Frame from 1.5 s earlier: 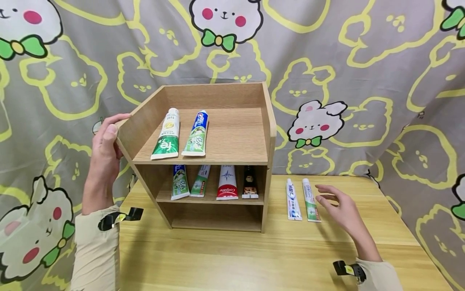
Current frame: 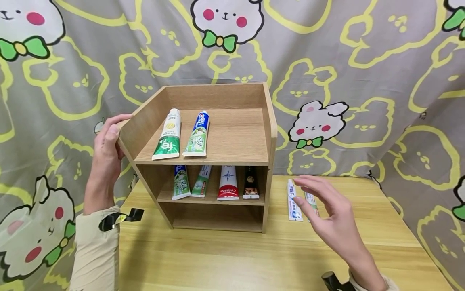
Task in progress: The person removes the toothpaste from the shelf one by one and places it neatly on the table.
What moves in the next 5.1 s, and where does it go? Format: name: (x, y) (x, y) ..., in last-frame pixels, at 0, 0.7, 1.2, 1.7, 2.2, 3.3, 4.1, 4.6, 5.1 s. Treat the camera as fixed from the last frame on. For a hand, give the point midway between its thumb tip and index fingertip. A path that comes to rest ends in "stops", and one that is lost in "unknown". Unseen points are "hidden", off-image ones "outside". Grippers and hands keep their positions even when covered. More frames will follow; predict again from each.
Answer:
blue and green Crest toothpaste tube: (198, 134) (198, 134) (198, 134) (198, 134) (198, 134) (200, 129) (210, 132) (211, 131) (215, 137)
right hand: (298, 193) (245, 189) (216, 164) (202, 150) (193, 141) (194, 144) (209, 132) (208, 139) (213, 151)

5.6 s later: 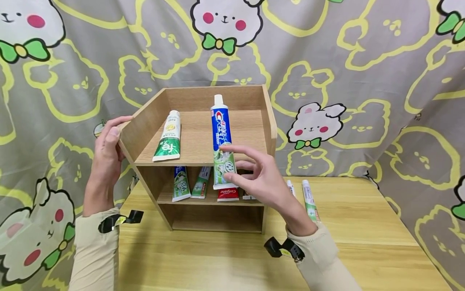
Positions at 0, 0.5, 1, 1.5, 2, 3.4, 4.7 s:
blue and green Crest toothpaste tube: (222, 144) (236, 149) (252, 154) (269, 158) (291, 165) (334, 178) (332, 191)
right hand: (223, 163) (238, 173) (255, 179) (272, 184) (294, 190) (339, 192) (338, 198)

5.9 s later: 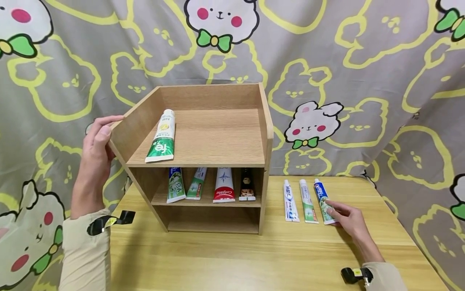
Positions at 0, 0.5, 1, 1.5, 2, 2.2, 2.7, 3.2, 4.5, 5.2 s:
right hand: (330, 207) (331, 210) (332, 210) (334, 207) (336, 195) (334, 193) (330, 194) (292, 203) (173, 153) (150, 141)

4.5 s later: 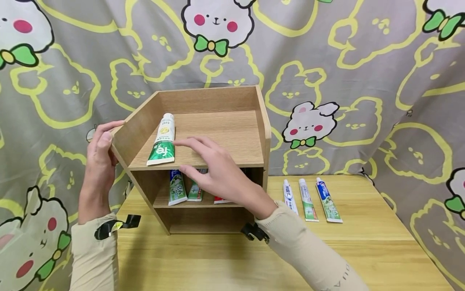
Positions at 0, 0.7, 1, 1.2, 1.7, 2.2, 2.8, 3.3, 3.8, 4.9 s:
white and green fe toothpaste tube: (164, 140) (164, 140) (162, 139) (162, 139) (162, 139) (170, 144) (179, 138) (185, 137) (196, 142) (232, 157)
right hand: (174, 155) (151, 145) (147, 145) (149, 146) (152, 148) (165, 143) (177, 140) (183, 142) (196, 150) (235, 177)

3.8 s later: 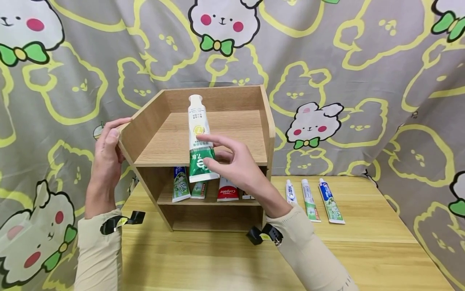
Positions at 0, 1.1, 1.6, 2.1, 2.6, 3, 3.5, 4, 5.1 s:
white and green fe toothpaste tube: (201, 141) (235, 156) (257, 165) (278, 171) (301, 177) (314, 181) (323, 184) (330, 187) (347, 195)
right hand: (200, 149) (238, 176) (263, 187) (287, 195) (309, 196) (323, 199) (331, 198) (338, 198) (356, 201)

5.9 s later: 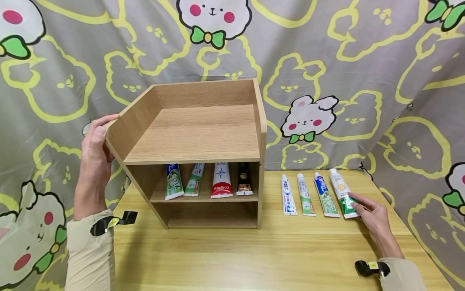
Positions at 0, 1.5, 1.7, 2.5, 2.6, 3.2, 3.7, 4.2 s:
right hand: (353, 199) (355, 203) (356, 200) (346, 190) (342, 190) (324, 194) (307, 201) (278, 204)

